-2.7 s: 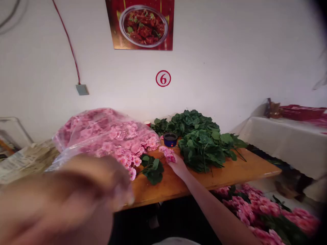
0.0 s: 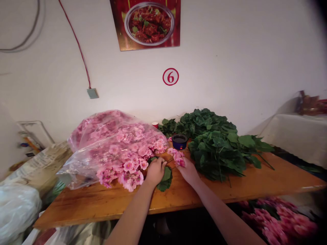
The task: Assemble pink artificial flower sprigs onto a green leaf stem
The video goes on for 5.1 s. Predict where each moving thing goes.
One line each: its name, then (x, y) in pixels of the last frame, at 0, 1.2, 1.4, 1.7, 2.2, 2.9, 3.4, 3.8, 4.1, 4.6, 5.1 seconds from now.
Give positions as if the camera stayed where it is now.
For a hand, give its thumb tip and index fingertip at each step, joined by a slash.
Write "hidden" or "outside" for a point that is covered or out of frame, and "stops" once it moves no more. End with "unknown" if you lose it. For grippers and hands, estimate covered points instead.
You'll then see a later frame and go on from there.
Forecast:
green leaf stem with pink blossoms: (166, 174) (164, 178) (164, 179) (164, 177) (164, 178) (163, 181) (162, 181) (162, 181) (163, 181) (163, 181) (164, 176)
pink flower sprig: (131, 180) (132, 184) (147, 170) (169, 149) (163, 155) (159, 165) (161, 165) (158, 165) (159, 168) (158, 169) (181, 135)
right hand: (177, 164)/(176, 159) (145, 179)/(139, 179) (161, 164)/(158, 161) (177, 153)/(177, 150) (170, 163)/(164, 162) (159, 171)/(158, 156) (162, 165)/(159, 163) (163, 170)/(158, 164) (167, 168)/(161, 171) (163, 170)/(158, 173) (183, 135)/(180, 135)

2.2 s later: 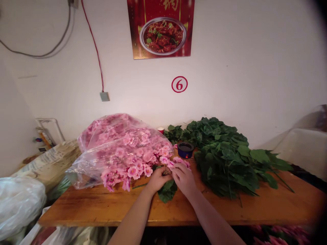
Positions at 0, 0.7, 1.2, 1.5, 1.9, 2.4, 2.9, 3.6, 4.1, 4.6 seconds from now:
pink flower sprig: (170, 163) (165, 172) (167, 172) (165, 172) (165, 175) (164, 175) (189, 143) (185, 142) (186, 142) (189, 144)
right hand: (176, 171)/(170, 170) (163, 178)/(163, 163) (167, 172)/(164, 171) (168, 178)/(163, 172) (173, 176)/(165, 179) (168, 178)/(163, 181) (190, 143)/(187, 143) (187, 142)/(184, 143) (189, 142)/(185, 142) (189, 145)/(187, 144)

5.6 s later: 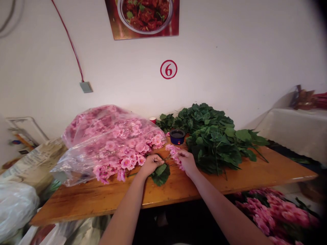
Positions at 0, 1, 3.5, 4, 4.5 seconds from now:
pink flower sprig: (175, 154) (175, 154) (173, 156) (171, 157) (169, 158)
right hand: (176, 155)/(175, 153) (176, 155)/(175, 154) (169, 162)/(169, 154) stops

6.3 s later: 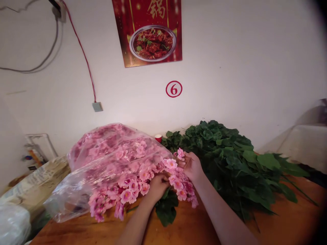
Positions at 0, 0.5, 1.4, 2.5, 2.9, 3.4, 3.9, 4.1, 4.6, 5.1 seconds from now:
pink flower sprig: (174, 161) (164, 184) (161, 179) (160, 180) (158, 178) (160, 176) (191, 153) (190, 154) (188, 155) (191, 155)
left hand: (168, 184)/(169, 185) (172, 184)/(170, 173) (165, 180)/(165, 174) (167, 178)/(167, 179) (165, 178)/(167, 178) (168, 179)/(168, 181) (168, 179)/(169, 180) (168, 181)/(169, 182) (168, 183)/(167, 186) (168, 181)/(168, 185)
right hand: (186, 155)/(186, 155) (170, 169)/(168, 170) (165, 171)/(163, 167) (162, 174)/(160, 176) (161, 182)/(156, 175) (166, 173)/(160, 177) (193, 151)/(191, 151) (193, 153)/(191, 152) (192, 154)/(188, 155) (193, 153)/(190, 153)

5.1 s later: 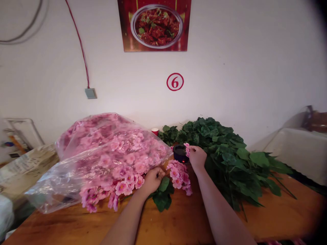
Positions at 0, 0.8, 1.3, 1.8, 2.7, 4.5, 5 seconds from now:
pink flower sprig: (188, 150) (189, 149) (181, 155) (172, 161) (169, 161) (172, 164) hidden

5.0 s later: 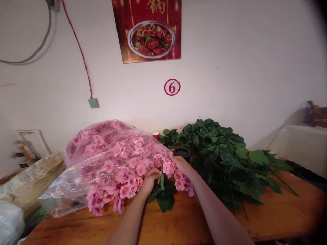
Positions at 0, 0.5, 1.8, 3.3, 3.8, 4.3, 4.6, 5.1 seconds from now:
green leaf stem with pink blossoms: (165, 191) (164, 190) (167, 194) (157, 196) (216, 167) hidden hidden hidden
left hand: (161, 174)/(160, 176) (161, 173)/(160, 176) (168, 183)/(170, 180) unknown

